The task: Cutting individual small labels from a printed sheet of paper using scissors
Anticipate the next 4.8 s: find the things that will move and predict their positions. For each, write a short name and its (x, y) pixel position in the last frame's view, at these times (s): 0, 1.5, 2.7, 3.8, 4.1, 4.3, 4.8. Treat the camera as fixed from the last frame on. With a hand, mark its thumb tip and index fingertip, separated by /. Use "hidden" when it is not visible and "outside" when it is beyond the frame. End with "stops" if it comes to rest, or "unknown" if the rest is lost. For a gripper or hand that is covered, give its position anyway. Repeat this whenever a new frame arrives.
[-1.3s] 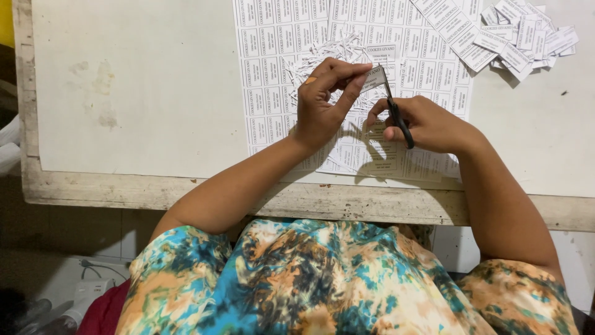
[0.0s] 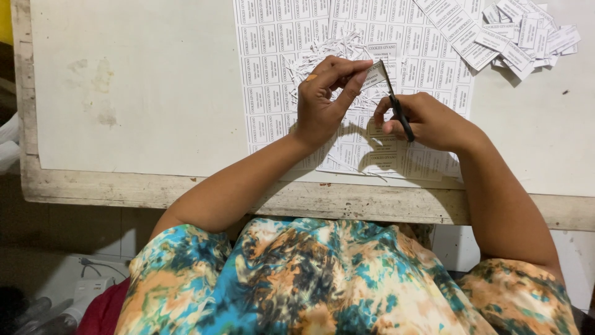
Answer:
black-handled scissors: (395, 102) (564, 38) (468, 38) (516, 34) (514, 71) (504, 82) (498, 47)
strip of printed labels: (456, 26) (456, 26) (456, 26) (480, 19) (478, 20) (425, 66) (324, 29)
left hand: (363, 79)/(371, 66) (366, 79)/(370, 52) (350, 70)/(353, 43) (374, 90)/(364, 42) (385, 111)/(391, 66) (389, 116)/(390, 62) (333, 47)/(347, 59)
right hand: (378, 133)/(379, 124) (564, 9)/(557, 21) (462, 59)/(486, 40) (504, 45)/(510, 42) (484, 42)/(496, 49) (454, 75)/(472, 83) (474, 65)/(455, 17)

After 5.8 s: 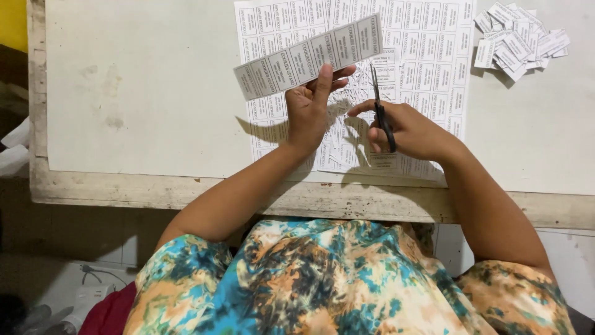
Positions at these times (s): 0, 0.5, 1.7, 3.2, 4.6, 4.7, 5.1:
black-handled scissors: (380, 110) (374, 115) (379, 110) (381, 106) (383, 101) (383, 101) (425, 84)
strip of printed labels: (309, 57) (309, 60) (321, 76) (323, 80) (318, 82) (316, 82) (325, 85)
left hand: (326, 69)/(343, 64) (329, 72)/(345, 71) (345, 89)/(358, 91) (348, 93)/(356, 93) (352, 96)/(359, 97) (351, 96)/(358, 94) (358, 99)/(365, 97)
right hand: (364, 134)/(351, 118) (358, 137)/(353, 125) (364, 134)/(365, 126) (359, 129)/(354, 114) (360, 117)/(361, 117) (361, 116)/(360, 116) (383, 87)/(388, 86)

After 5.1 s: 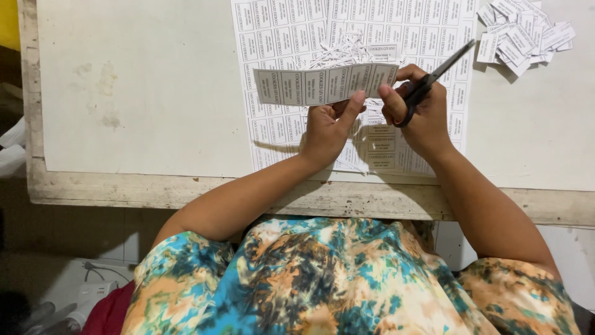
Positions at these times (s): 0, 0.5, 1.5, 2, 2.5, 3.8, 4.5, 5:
black-handled scissors: (426, 84) (474, 62) (405, 92) (407, 88) (412, 86) (392, 102) (393, 98) (395, 96)
strip of printed labels: (325, 85) (365, 50) (363, 51) (363, 49) (369, 59) (349, 55) (355, 61) (361, 68)
left hand: (359, 99)/(366, 96) (336, 66)/(338, 42) (332, 78)/(333, 50) (332, 78)/(334, 49) (342, 83)/(345, 57) (334, 80)/(342, 72) (340, 84)/(348, 70) (346, 87)/(354, 74)
right hand: (383, 87)/(389, 86) (425, 61)/(426, 66) (388, 116)/(376, 105) (381, 114)/(379, 108) (391, 109)/(382, 105) (377, 130)/(369, 119) (375, 124)/(369, 116) (373, 122)/(372, 114)

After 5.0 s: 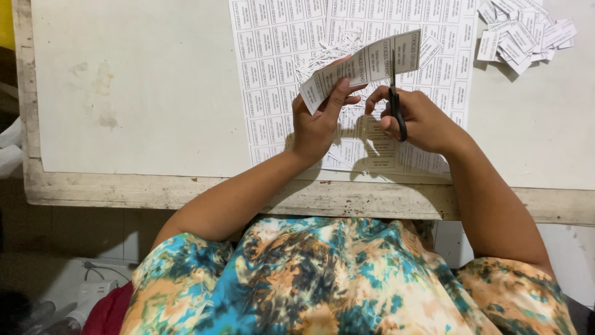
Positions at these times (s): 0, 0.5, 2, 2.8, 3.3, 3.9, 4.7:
black-handled scissors: (394, 96) (396, 93) (387, 104) (392, 98) (393, 94) (397, 92) (440, 72)
strip of printed labels: (360, 67) (360, 71) (354, 45) (366, 56) (365, 54) (369, 66) (382, 71)
left hand: (345, 86)/(353, 73) (348, 89)/(353, 69) (324, 72)/(327, 60) (336, 83)/(340, 74) (334, 83)/(338, 67) (343, 89)/(347, 70) (349, 85)/(346, 78)
right hand: (372, 122)/(370, 114) (373, 118)/(373, 111) (371, 132)/(364, 116) (372, 127)/(367, 109) (367, 121)/(371, 116) (373, 115)/(372, 109) (395, 80)/(393, 78)

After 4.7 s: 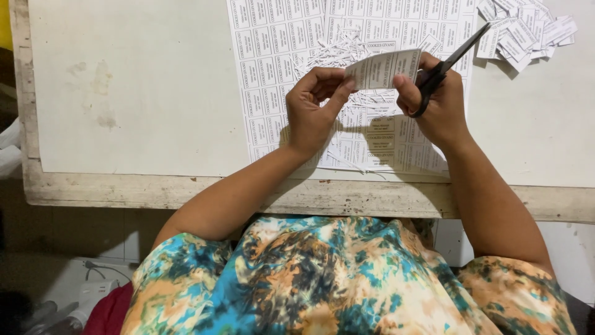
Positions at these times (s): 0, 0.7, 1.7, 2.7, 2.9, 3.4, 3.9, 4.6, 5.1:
black-handled scissors: (441, 71) (391, 100) (396, 95) (381, 108) (381, 109) (381, 108) (383, 106) (385, 103) (399, 92)
strip of printed labels: (383, 70) (372, 55) (381, 62) (353, 48) (365, 59) (369, 64) (373, 67) (372, 76) (356, 73)
left hand: (350, 84)/(346, 77) (343, 81)/(335, 70) (350, 84)/(344, 74) (338, 75)/(319, 65) (353, 86)/(347, 72) (355, 91)/(352, 73) (359, 93)/(355, 75) (363, 99)/(363, 79) (354, 90)/(345, 58)
right hand: (396, 79)/(394, 77) (369, 126)/(367, 116) (372, 120)/(374, 115) (368, 139)/(367, 126) (365, 141)/(368, 125) (362, 142)/(367, 125) (362, 136)/(367, 123) (366, 129)/(370, 123) (370, 116)/(374, 98)

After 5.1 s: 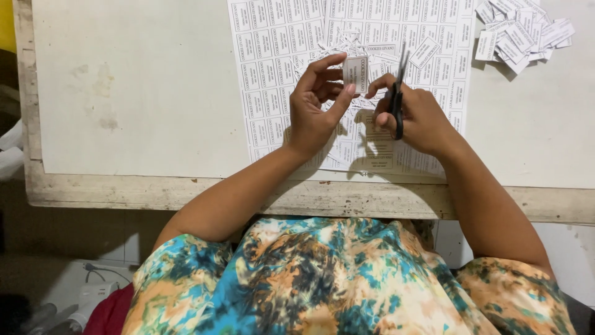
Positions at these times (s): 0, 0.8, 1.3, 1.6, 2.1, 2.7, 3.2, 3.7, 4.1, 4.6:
black-handled scissors: (398, 93) (416, 85) (412, 87) (414, 85) (418, 84) (406, 96) (400, 97) (405, 93) (382, 117) (383, 118)
strip of printed labels: (355, 73) (345, 75) (353, 87) (352, 88) (354, 88) (355, 91) (356, 93) (354, 84) (350, 80) (356, 86)
left hand: (353, 90)/(343, 59) (339, 80)/(343, 65) (351, 87)/(356, 70) (350, 88)/(353, 72) (353, 90)/(352, 72) (354, 92)/(354, 76) (356, 93)/(356, 77) (352, 91)/(349, 71) (346, 88)/(345, 66) (353, 96)/(352, 73)
right hand: (369, 116)/(373, 98) (377, 106)/(397, 55) (377, 107)/(397, 39) (377, 105)/(399, 37) (382, 111)/(413, 42) (377, 111)/(392, 57) (377, 109)/(390, 55) (377, 128)/(390, 106) (367, 154)/(375, 134) (368, 152)/(379, 135)

